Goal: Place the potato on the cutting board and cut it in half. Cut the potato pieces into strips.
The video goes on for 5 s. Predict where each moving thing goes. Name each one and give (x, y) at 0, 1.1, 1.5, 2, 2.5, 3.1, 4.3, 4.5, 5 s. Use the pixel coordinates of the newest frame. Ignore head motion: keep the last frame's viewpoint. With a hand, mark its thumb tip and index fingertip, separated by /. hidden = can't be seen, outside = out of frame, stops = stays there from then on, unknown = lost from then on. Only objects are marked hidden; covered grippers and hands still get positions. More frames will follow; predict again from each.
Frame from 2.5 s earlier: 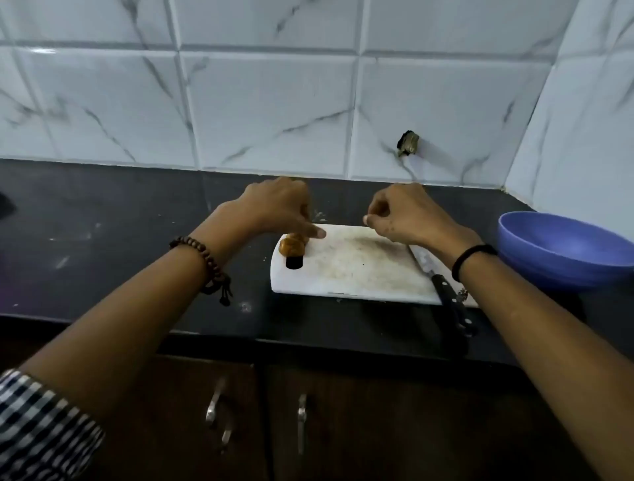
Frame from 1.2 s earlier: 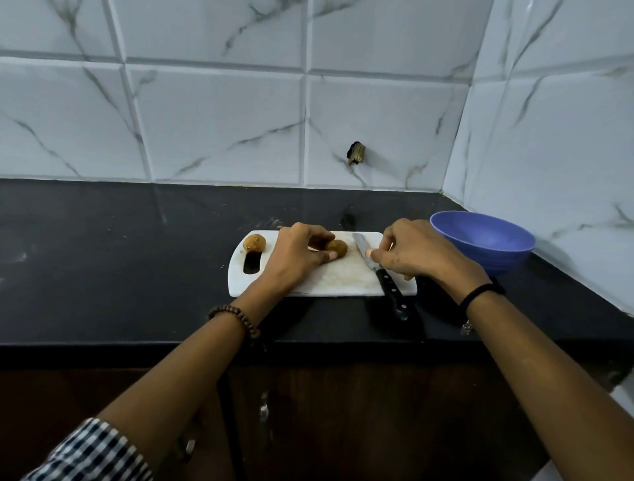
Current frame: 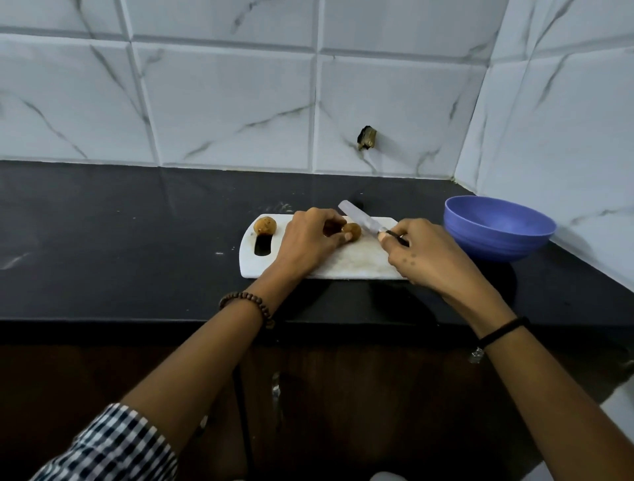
black-handled kitchen knife: (377, 228) (361, 222) (361, 219) (367, 240) (377, 252) (392, 251) (389, 206) (388, 206) (374, 229)
small brown potato: (351, 232) (348, 227) (350, 229) (348, 230) (348, 228) (335, 214) (349, 225) (349, 225) (345, 232)
left hand: (351, 233)/(347, 226) (351, 233)/(351, 228) (349, 234)/(352, 229) (347, 231)/(351, 226) (347, 230)/(347, 225) (337, 214)/(336, 209) (361, 224)/(357, 220) (358, 222)/(348, 217) (352, 226)/(349, 224)
right hand: (381, 232)/(386, 245) (363, 223)/(371, 239) (363, 221)/(371, 229) (364, 239)/(375, 249) (373, 258)/(386, 265) (393, 251)/(402, 272) (389, 209)/(389, 223) (389, 210)/(389, 225) (375, 228)/(373, 226)

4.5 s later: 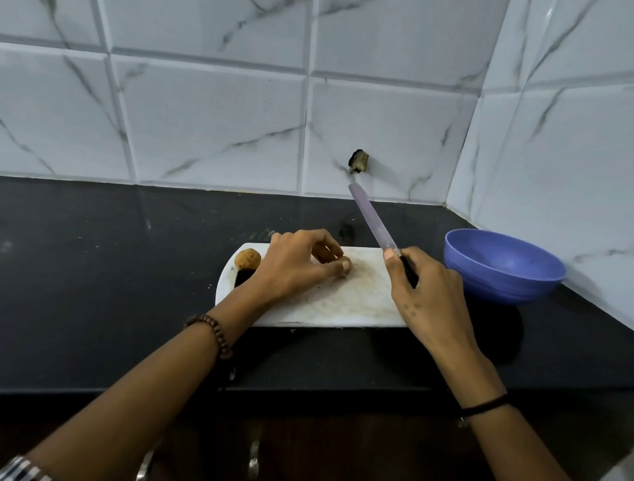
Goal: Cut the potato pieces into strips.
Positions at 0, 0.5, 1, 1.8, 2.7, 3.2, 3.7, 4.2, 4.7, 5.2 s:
black-handled kitchen knife: (386, 242) (370, 267) (356, 266) (367, 292) (395, 277) (389, 270) (383, 276) (372, 282) (354, 277) (346, 290)
small brown potato: (344, 265) (339, 273) (337, 272) (334, 270) (340, 272) (338, 273) (333, 276) (326, 270) stops
left hand: (352, 258)/(342, 251) (346, 262)/(342, 258) (344, 259)/(344, 259) (343, 257)/(340, 244) (278, 243)/(268, 251) (339, 265)/(350, 259) (333, 266)/(345, 260) (328, 256)/(330, 257) stops
right hand: (388, 248)/(388, 263) (373, 267)/(369, 264) (357, 266)/(360, 279) (367, 303)/(374, 305) (398, 278)/(393, 277) (396, 274)/(388, 267) (390, 274)/(386, 257) (375, 277)/(372, 261) (360, 279)/(357, 289) (347, 305)/(352, 304)

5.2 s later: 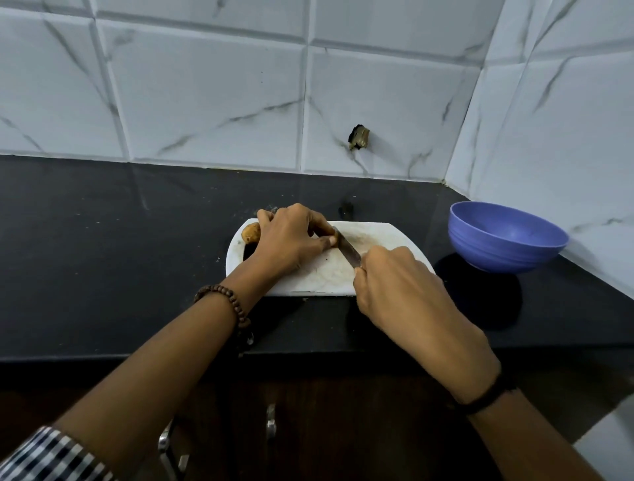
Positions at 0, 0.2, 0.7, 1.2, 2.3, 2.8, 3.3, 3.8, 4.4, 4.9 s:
black-handled kitchen knife: (356, 260) (373, 269) (403, 251) (397, 252) (363, 247) (374, 266) (407, 257) (377, 248) (360, 244) (378, 268)
small brown potato: (334, 240) (336, 241) (339, 241) (341, 238) (336, 239) (335, 239) (340, 239) (345, 234) (344, 236) (342, 238)
left hand: (336, 229)/(336, 231) (338, 230)/(334, 226) (307, 212)/(302, 212) (346, 221)/(333, 219) (338, 229)/(334, 228) (339, 229)/(331, 230) (340, 222)/(347, 223) (344, 223)/(340, 227) (339, 223)/(338, 228) (339, 225)/(337, 228)
right hand: (358, 273)/(362, 273) (378, 283)/(385, 283) (408, 251)/(396, 242) (402, 252)/(395, 243) (365, 248)/(365, 248) (376, 270)/(379, 275) (410, 257)/(403, 242) (383, 248)/(374, 252) (360, 247)/(368, 260) (382, 273)/(392, 280)

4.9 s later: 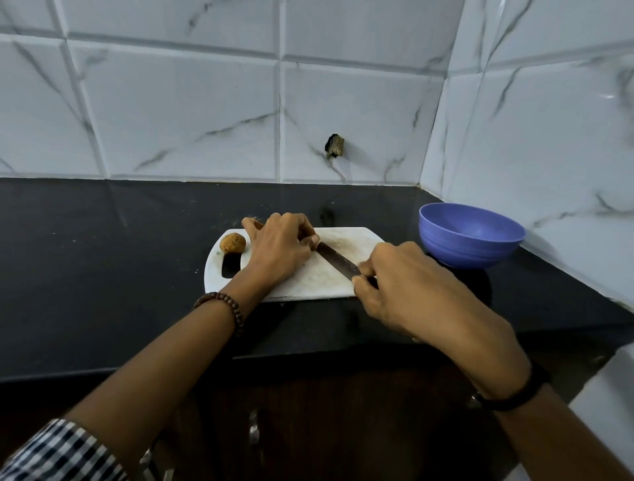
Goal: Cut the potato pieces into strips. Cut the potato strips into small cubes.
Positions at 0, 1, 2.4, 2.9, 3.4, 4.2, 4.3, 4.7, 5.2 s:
black-handled kitchen knife: (350, 270) (358, 262) (352, 256) (339, 255) (340, 253) (348, 258) (360, 258) (392, 247) (344, 259)
left hand: (315, 232)/(314, 234) (268, 228)/(277, 218) (308, 229)/(307, 232) (314, 237)/(309, 236) (308, 237)/(306, 238) (312, 237)/(308, 239) stops
right hand: (353, 274)/(364, 281) (361, 263)/(365, 263) (355, 256)/(353, 251) (341, 255)/(339, 246) (342, 252)/(339, 243) (353, 258)/(352, 253) (364, 257)/(365, 254) (396, 246)/(396, 258) (349, 256)/(345, 263)

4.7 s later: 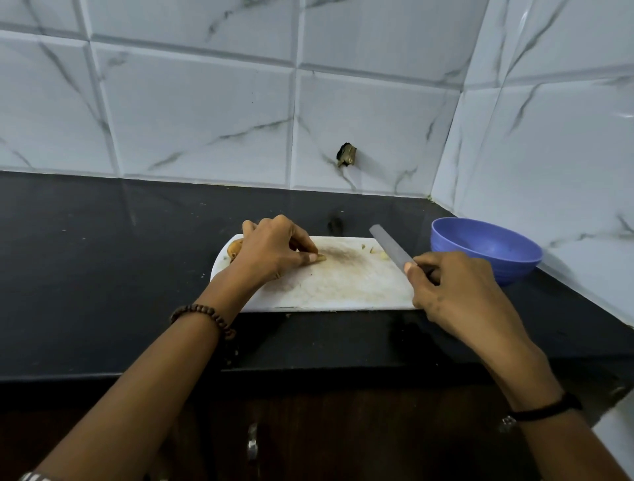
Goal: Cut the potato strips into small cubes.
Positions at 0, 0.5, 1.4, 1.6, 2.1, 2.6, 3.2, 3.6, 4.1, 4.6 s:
black-handled kitchen knife: (403, 261) (353, 271) (360, 284) (376, 274) (351, 273) (340, 269) (333, 276) (360, 279) (330, 283) (396, 273)
left hand: (327, 249)/(318, 247) (324, 249)/(318, 247) (311, 245)/(315, 246) (319, 246)/(322, 238) (321, 248)/(319, 249) (319, 247)/(318, 244) (318, 247)/(315, 246) (316, 247)/(316, 247) (269, 227)/(291, 214) (260, 228)/(266, 213)
right hand: (407, 261)/(407, 273) (359, 269)/(355, 275) (367, 282)/(371, 292) (382, 272)/(375, 271) (354, 270)/(359, 279) (342, 269)/(350, 282) (338, 288)/(338, 288) (366, 279)/(371, 287) (333, 281)/(336, 281) (398, 275)/(400, 283)

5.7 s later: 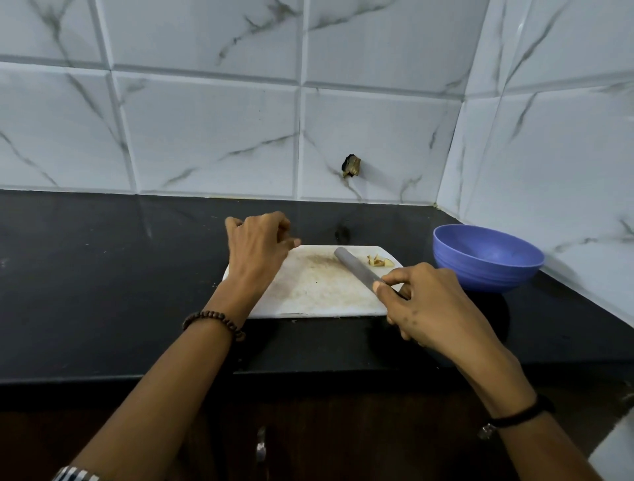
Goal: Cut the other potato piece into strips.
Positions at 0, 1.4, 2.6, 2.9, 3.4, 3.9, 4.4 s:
black-handled kitchen knife: (371, 280) (348, 281) (376, 283) (354, 252) (336, 244) (334, 247) (329, 244)
small brown potato: (377, 262) (324, 270) (322, 269) (322, 270) (316, 270) (322, 269) (324, 267)
left hand: (299, 233)/(287, 226) (327, 259)/(321, 254) (310, 257)/(330, 254) (316, 262)/(332, 257) (320, 263)/(327, 258) (325, 266)/(320, 258) (326, 265)/(322, 260)
right hand: (372, 279)/(373, 279) (349, 280)/(349, 287) (367, 292)/(378, 293) (349, 270)/(357, 264) (320, 268)/(336, 256) (329, 272)/(337, 257) (333, 269)/(332, 252)

